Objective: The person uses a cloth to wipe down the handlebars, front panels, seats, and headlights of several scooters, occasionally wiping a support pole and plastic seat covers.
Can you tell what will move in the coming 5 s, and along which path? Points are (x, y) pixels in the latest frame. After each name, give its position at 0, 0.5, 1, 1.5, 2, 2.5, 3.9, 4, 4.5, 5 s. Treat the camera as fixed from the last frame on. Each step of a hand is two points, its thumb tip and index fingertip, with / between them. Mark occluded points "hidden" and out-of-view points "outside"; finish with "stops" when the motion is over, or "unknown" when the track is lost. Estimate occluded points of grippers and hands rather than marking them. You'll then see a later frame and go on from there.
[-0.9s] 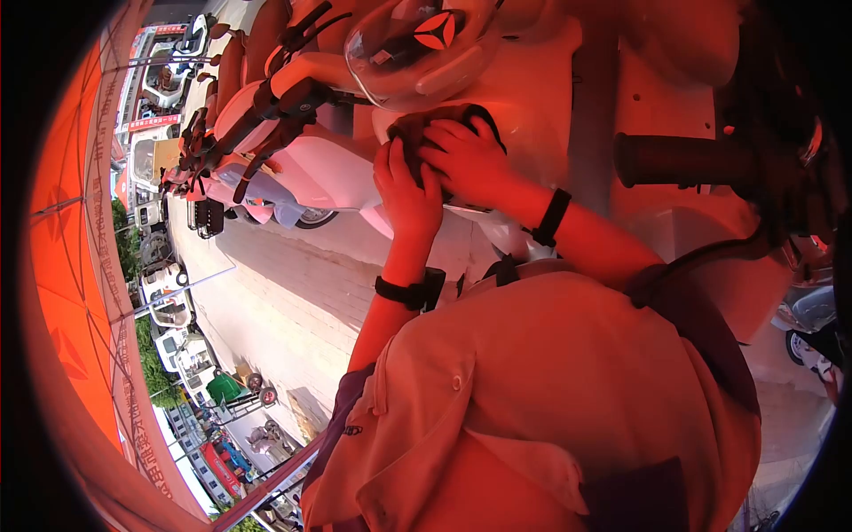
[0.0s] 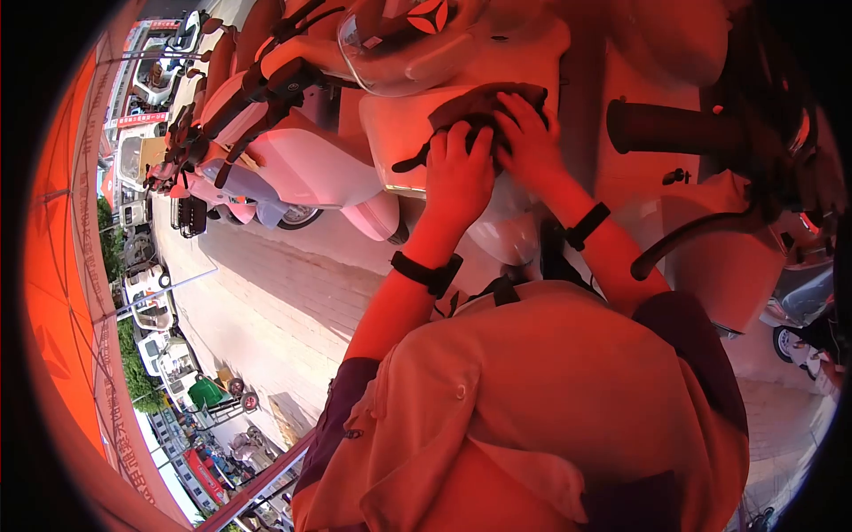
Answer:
gray and blue cloth: (482, 114) (411, 145) (451, 153) (499, 161) (502, 168) (496, 197) (503, 204) (486, 202) (492, 227) (508, 248)
left hand: (481, 157)/(478, 128) (341, 149)/(321, 150) (416, 177)/(405, 143) (465, 186)/(471, 161) (497, 204)/(500, 186) (488, 216)/(477, 206) (484, 220)/(482, 213) (467, 215)/(457, 211) (477, 237)/(469, 231) (504, 262)/(495, 248)
right hand: (499, 145)/(490, 111) (467, 144)/(459, 122) (465, 172)/(455, 143) (521, 164)/(522, 146) (495, 179)/(497, 158) (504, 195)/(505, 183) (512, 209)/(516, 195) (492, 209)/(488, 199) (504, 226)/(495, 229) (517, 252)/(509, 245)

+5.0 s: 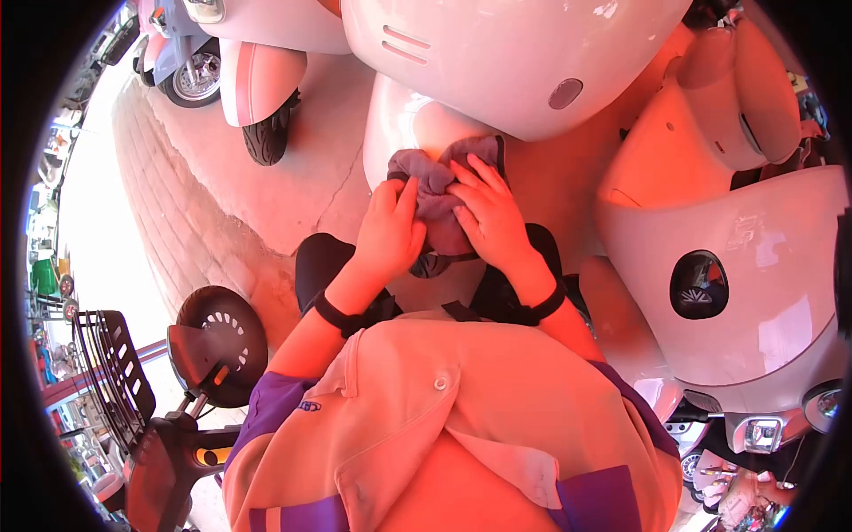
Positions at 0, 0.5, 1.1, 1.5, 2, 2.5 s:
gray and blue cloth: (442, 193) (411, 151) (420, 133) (447, 198) (479, 146) (470, 167)
left hand: (415, 221)/(414, 181) (377, 165)/(363, 133) (397, 129)/(377, 91) (434, 236)/(435, 196) (475, 169)/(490, 133) (446, 209)/(467, 165)
right hand: (456, 212)/(448, 187) (398, 173)/(392, 143) (422, 155)/(432, 115) (441, 236)/(456, 196) (493, 158)/(513, 137) (471, 193)/(507, 165)

